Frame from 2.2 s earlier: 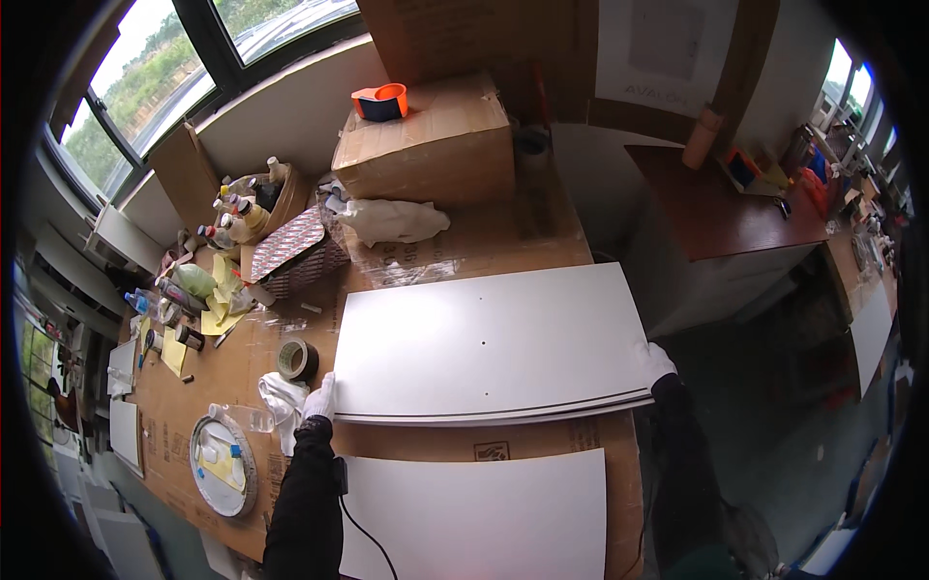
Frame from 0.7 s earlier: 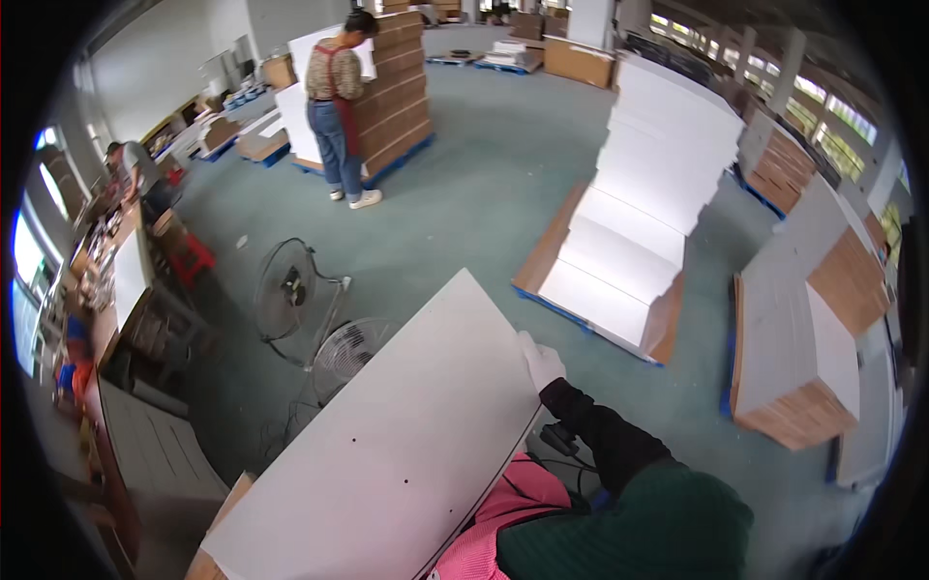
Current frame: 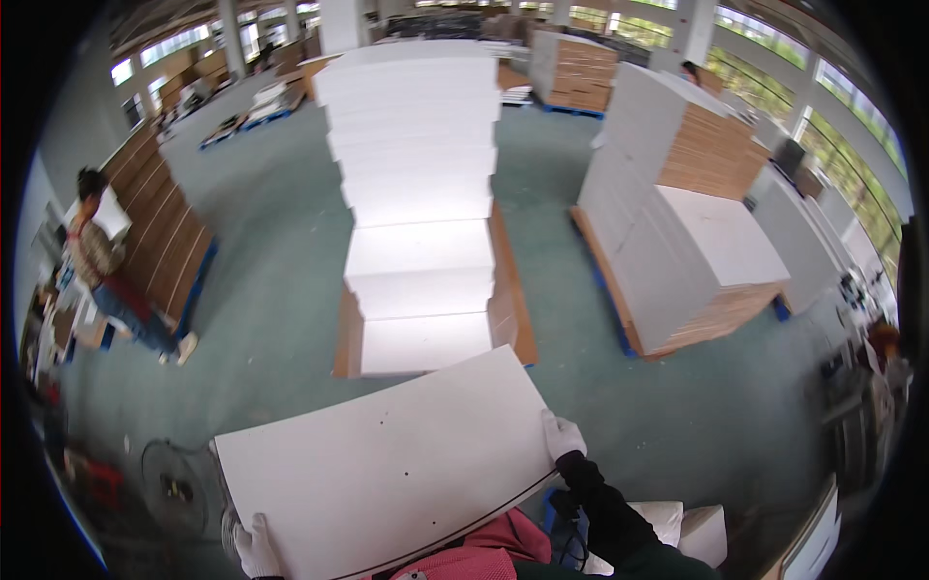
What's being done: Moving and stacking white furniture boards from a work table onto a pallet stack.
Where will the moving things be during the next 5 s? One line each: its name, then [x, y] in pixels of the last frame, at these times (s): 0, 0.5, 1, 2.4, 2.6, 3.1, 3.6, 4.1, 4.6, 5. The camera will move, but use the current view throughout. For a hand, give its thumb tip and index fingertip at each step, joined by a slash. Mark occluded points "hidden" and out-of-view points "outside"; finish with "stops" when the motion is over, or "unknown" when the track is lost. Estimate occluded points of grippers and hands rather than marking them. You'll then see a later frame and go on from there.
bunch of white boards with drilled holes: [399, 464] [436, 357] [446, 309] [496, 301] [493, 298] [488, 297] [486, 288] [469, 310] [453, 292] [442, 293]
left hand: [252, 515]/[254, 515] [308, 335]/[300, 348] [343, 264]/[333, 274] [450, 241]/[447, 249] [457, 236]/[450, 243] [468, 235]/[462, 237] [446, 224]/[446, 224] [414, 329]/[409, 341] [395, 318]/[390, 330] [376, 304]/[368, 311]
right hand: [550, 413]/[551, 426] [581, 383]/[580, 402] [575, 367]/[572, 392] [560, 385]/[549, 399] [546, 380]/[536, 394] [523, 380]/[506, 396] [509, 382]/[491, 393] [441, 366]/[430, 377] [477, 300]/[487, 316] [468, 302]/[462, 326]

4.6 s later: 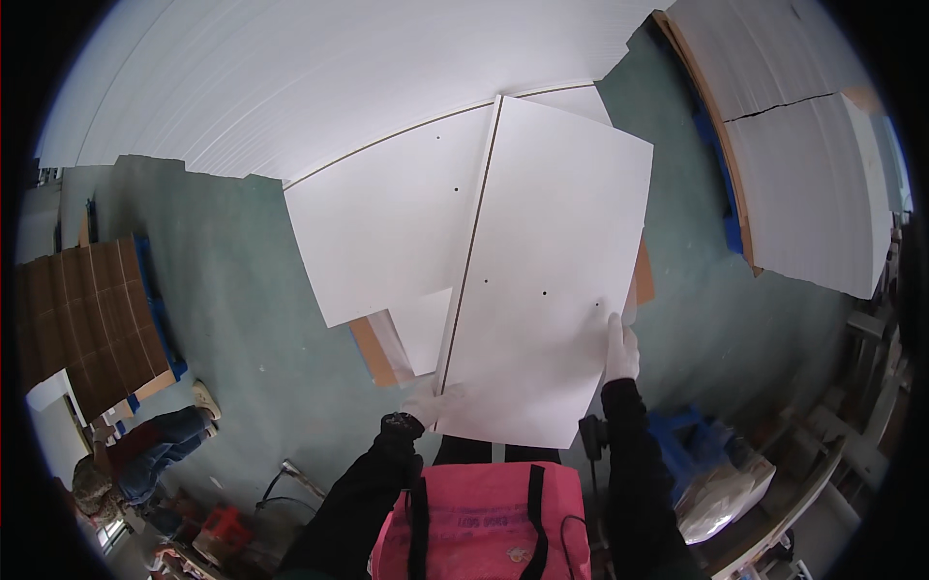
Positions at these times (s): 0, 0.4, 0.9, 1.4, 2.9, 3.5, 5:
bunch of white boards with drilled holes: [546, 281] [524, 285] [518, 260] [480, 234] [479, 183] [480, 182] [459, 180]
left hand: [463, 389]/[453, 386] [409, 361]/[397, 359] [387, 378]/[414, 375] [352, 353]/[367, 350] [316, 264]/[312, 267] [314, 266]/[317, 265] [341, 306]/[368, 326]
right hand: [608, 321]/[617, 329] [590, 321]/[571, 338] [569, 323]/[545, 324] [557, 268]/[544, 280] [666, 183]/[658, 189] [667, 186]/[657, 191] [613, 254]/[582, 253]

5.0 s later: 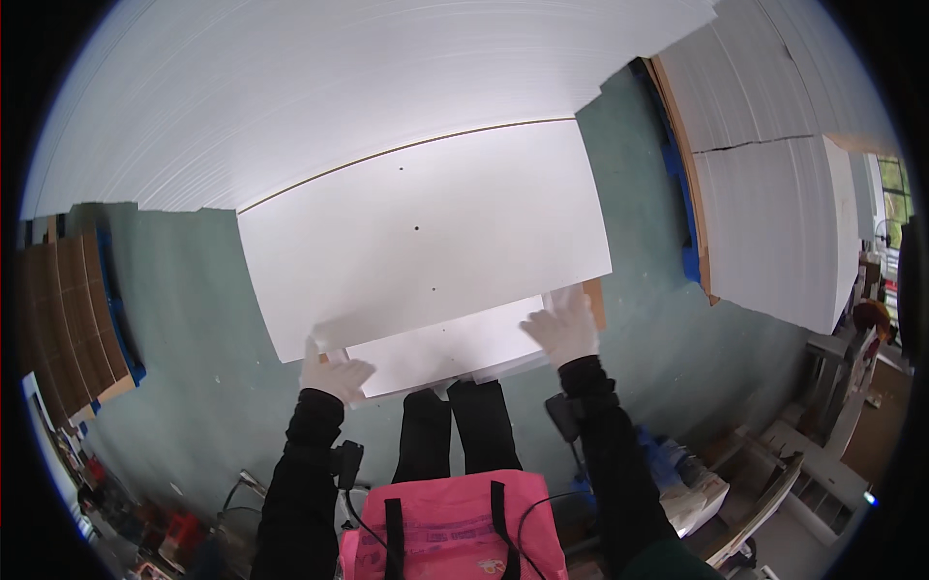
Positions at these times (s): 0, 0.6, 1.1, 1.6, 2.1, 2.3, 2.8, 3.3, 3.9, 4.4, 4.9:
bunch of white boards with drilled holes: [421, 232] [421, 232] [421, 232] [421, 232] [421, 232] [421, 232] [435, 225] [459, 223] [459, 222] [480, 216] [438, 213]
left hand: [305, 331]/[332, 348] [369, 308]/[396, 317] [590, 260]/[597, 223] [510, 130]/[466, 125] [555, 226]/[545, 183] [290, 272]/[249, 267] [281, 295]/[269, 287] [278, 284]/[279, 282] [273, 285]/[275, 286] [284, 280]/[284, 280] [284, 275]/[288, 272]
right hand: [580, 294]/[549, 290] [557, 341]/[548, 340] [569, 469]/[560, 472] [558, 480]/[550, 482] [566, 448]/[560, 447] [600, 354]/[601, 345] [621, 241]/[621, 242] [640, 228]/[633, 234] [639, 224]/[631, 230] [643, 228]/[653, 232] [349, 328]/[336, 271]

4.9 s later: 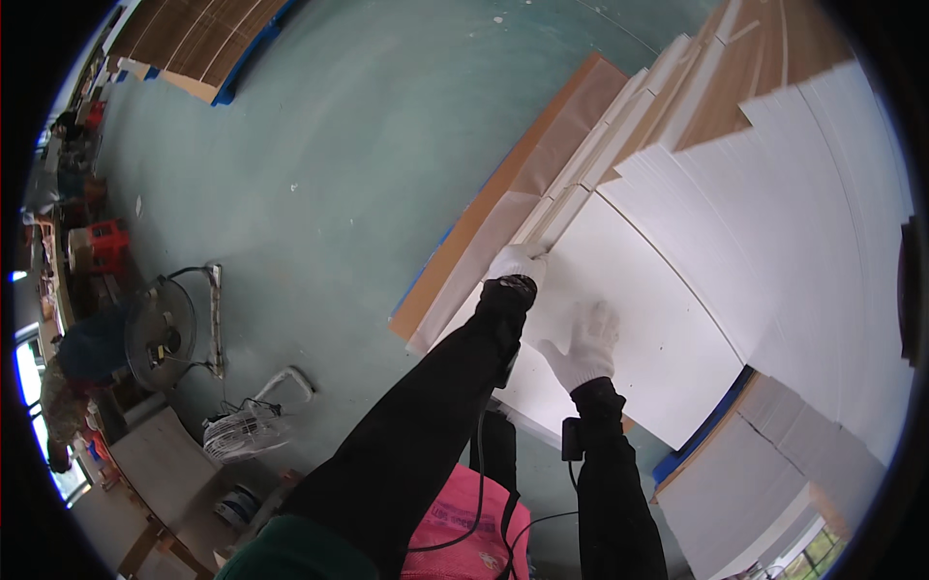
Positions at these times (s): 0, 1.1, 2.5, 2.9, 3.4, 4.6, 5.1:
left hand: [547, 256]/[540, 250] [303, 356]/[301, 352] [628, 514]/[634, 503] outside/[608, 570] [707, 528]/[707, 517] unknown
right hand: [551, 344]/[587, 304] [546, 407]/[549, 400] [478, 573]/[471, 563] [477, 566]/[466, 560] [662, 579]/[660, 572] unknown

